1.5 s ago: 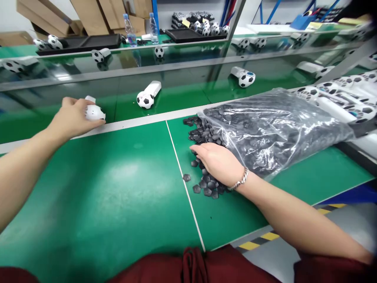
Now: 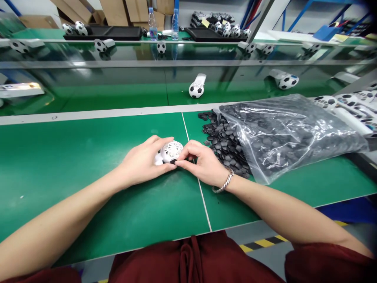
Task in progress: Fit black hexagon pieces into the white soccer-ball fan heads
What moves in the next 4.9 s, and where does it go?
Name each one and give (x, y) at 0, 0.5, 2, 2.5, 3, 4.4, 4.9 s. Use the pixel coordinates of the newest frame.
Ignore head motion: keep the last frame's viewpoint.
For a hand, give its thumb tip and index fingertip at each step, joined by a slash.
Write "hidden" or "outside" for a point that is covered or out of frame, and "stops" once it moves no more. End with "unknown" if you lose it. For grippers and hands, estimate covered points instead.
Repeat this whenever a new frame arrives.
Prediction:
white soccer-ball handheld fan: (168, 153) (172, 151) (167, 155) (166, 155) (167, 154) (175, 158) (175, 169)
left hand: (175, 165)/(173, 139) (178, 164)/(173, 141) (162, 159)/(180, 142) (182, 168)/(179, 143) (180, 168)/(179, 145) (178, 171)/(179, 147) (176, 186)/(183, 159)
right hand: (177, 162)/(181, 164) (177, 161)/(182, 159) (189, 164)/(183, 164) (182, 162)/(182, 163) (184, 163)/(183, 162) (214, 166)/(215, 167) (206, 176)/(200, 175)

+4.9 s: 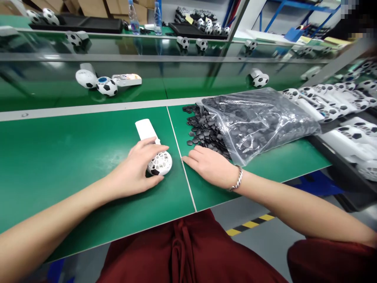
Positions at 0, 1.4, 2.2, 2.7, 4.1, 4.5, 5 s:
white soccer-ball handheld fan: (155, 153) (155, 154) (151, 151) (151, 150) (112, 74) (172, 79) (172, 79)
white soccer-ball handheld fan: (86, 76) (86, 76) (86, 76) (86, 76) (86, 76) (86, 76) (264, 20)
left hand: (162, 175)/(168, 149) (165, 175)/(169, 159) (159, 174)/(160, 148) (156, 174)/(160, 153) (125, 107)/(121, 100) (165, 81)/(162, 63) (204, 71)/(204, 57)
right hand: (190, 164)/(186, 164) (174, 162)/(181, 159) (199, 163)/(190, 163) (163, 164)/(165, 163) (198, 164)/(196, 157) (194, 166)/(191, 160) (201, 157)/(203, 162)

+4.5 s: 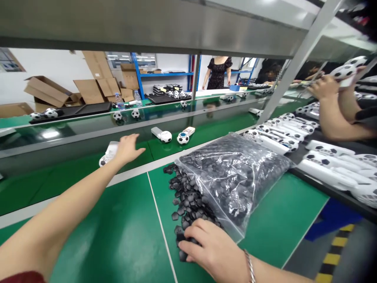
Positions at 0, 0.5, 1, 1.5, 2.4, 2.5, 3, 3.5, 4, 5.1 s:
white soccer-ball handheld fan: (162, 134) (168, 130) (130, 247) (148, 238) (153, 237) (153, 237) (147, 245) (149, 244) (149, 242) (145, 243)
left hand: (144, 150)/(140, 137) (176, 136)/(173, 126) (141, 277)/(147, 233) outside/(147, 226) outside/(148, 231) (151, 282)/(148, 232) outside/(150, 239) (131, 274)/(156, 239) outside/(156, 239) outside/(158, 252)
right hand: (185, 258)/(180, 248) (189, 243)/(195, 248) (196, 238)/(191, 240) (176, 270)/(173, 270) outside outside/(153, 281) (185, 259)/(181, 251) outside outside (186, 260)/(188, 255)

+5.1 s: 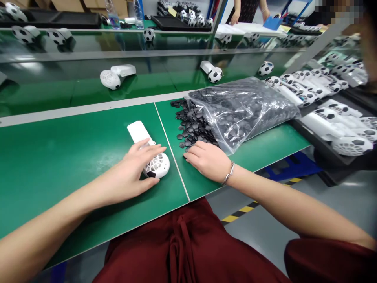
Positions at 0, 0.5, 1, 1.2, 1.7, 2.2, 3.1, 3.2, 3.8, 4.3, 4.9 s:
white soccer-ball handheld fan: (151, 155) (153, 150) (150, 148) (149, 148) (154, 148) (149, 141) (140, 147) (139, 146) (141, 124) (128, 69) (141, 64)
white soccer-ball handheld fan: (116, 76) (116, 76) (116, 76) (116, 76) (116, 76) (116, 76) (116, 76) (116, 76) (116, 76) (196, 52) (153, 139)
left hand: (162, 178)/(166, 150) (155, 172)/(167, 150) (163, 170)/(166, 147) (161, 169)/(166, 148) (162, 170)/(166, 153) (148, 164)/(150, 142) (149, 161)/(152, 145) (150, 162)/(151, 143) (140, 135)/(141, 123) (135, 86)/(121, 70) (146, 156)/(147, 137)
right hand: (186, 160)/(186, 160) (180, 158)/(173, 157) (162, 165)/(163, 165) (161, 165)/(165, 165) (169, 151)/(172, 152) (178, 141)/(178, 140) (147, 158)/(151, 154) (146, 159)/(151, 153) (153, 111)/(156, 106) (189, 61)/(191, 60) (179, 140)/(174, 131)

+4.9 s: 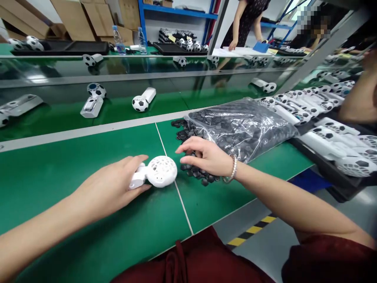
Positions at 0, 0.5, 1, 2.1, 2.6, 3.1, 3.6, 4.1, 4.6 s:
white soccer-ball handheld fan: (155, 172) (150, 185) (145, 189) (151, 179) (139, 171) (134, 174) (135, 170) (133, 170) (135, 165)
left hand: (147, 183)/(148, 161) (155, 197)/(150, 163) (164, 194)/(161, 160) (156, 187)/(159, 163) (146, 180)/(159, 156) (164, 183)/(157, 157) (161, 178)/(157, 158) (157, 184)/(158, 160) (153, 187)/(158, 161)
right hand: (181, 166)/(176, 156) (186, 168)/(181, 169) (164, 186)/(165, 188) (181, 149)/(182, 150) (169, 172)/(168, 173) (162, 176)/(163, 176) (157, 177)/(164, 172) (180, 138)/(179, 137) (164, 173)/(165, 174)

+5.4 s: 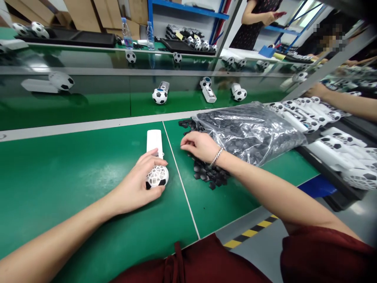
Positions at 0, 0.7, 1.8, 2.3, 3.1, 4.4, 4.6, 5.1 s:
white soccer-ball handheld fan: (156, 164) (151, 166) (151, 166) (152, 166) (151, 166) (206, 92) stops
white soccer-ball handheld fan: (52, 83) (52, 83) (52, 83) (52, 83) (52, 83) (160, 85) (155, 121) (157, 165)
left hand: (160, 185)/(167, 168) (144, 188)/(157, 166) (149, 183)/(155, 171) (152, 184)/(156, 170) (151, 180)/(155, 172) (165, 91)/(154, 89) (158, 128)/(150, 119) (163, 172)/(152, 145)
right hand: (180, 151)/(181, 151) (170, 171)/(164, 172) (150, 180)/(155, 178) (152, 181)/(157, 178) (147, 180)/(154, 176) (199, 174)/(198, 171) (203, 171)/(204, 172) (206, 166)/(196, 166)

